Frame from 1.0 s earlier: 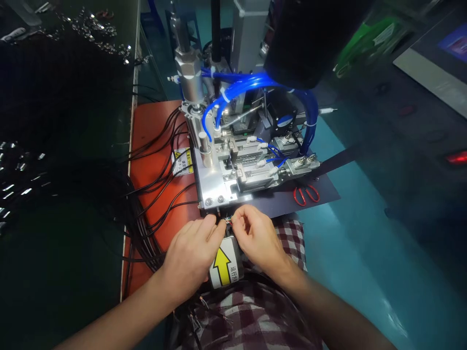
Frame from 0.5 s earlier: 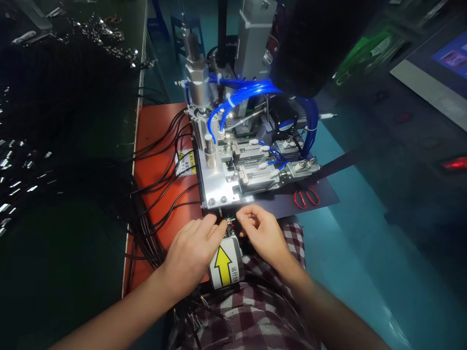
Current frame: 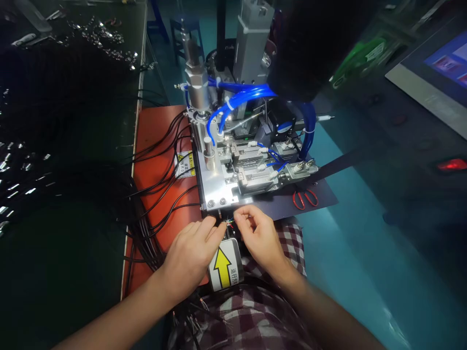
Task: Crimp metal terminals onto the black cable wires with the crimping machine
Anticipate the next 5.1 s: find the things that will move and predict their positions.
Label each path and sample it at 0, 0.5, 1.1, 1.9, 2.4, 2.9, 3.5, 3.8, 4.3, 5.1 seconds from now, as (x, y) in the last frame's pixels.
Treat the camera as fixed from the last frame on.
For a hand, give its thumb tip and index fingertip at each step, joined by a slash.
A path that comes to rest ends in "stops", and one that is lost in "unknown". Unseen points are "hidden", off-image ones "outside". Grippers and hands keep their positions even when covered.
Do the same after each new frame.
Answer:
black cable with thin exposed wires: (228, 224) (227, 223) (229, 222) (228, 223) (228, 223) (228, 224) (229, 230) (231, 241) stops
left hand: (215, 234)/(224, 224) (214, 235)/(224, 224) (209, 239)/(225, 223) (211, 236)/(225, 223) (210, 238)/(225, 223) (209, 239)/(225, 223) (221, 238)/(228, 228) (236, 240)/(231, 246) (231, 237)/(228, 243) (232, 239)/(226, 248)
right hand: (236, 216)/(235, 221) (233, 217)/(234, 224) (235, 215)/(236, 224) (233, 217)/(236, 226) (234, 217)/(236, 226) (236, 218)/(236, 226) (235, 226)/(238, 233) (236, 238)/(237, 244) (227, 248)/(232, 257) (231, 242)/(236, 247)

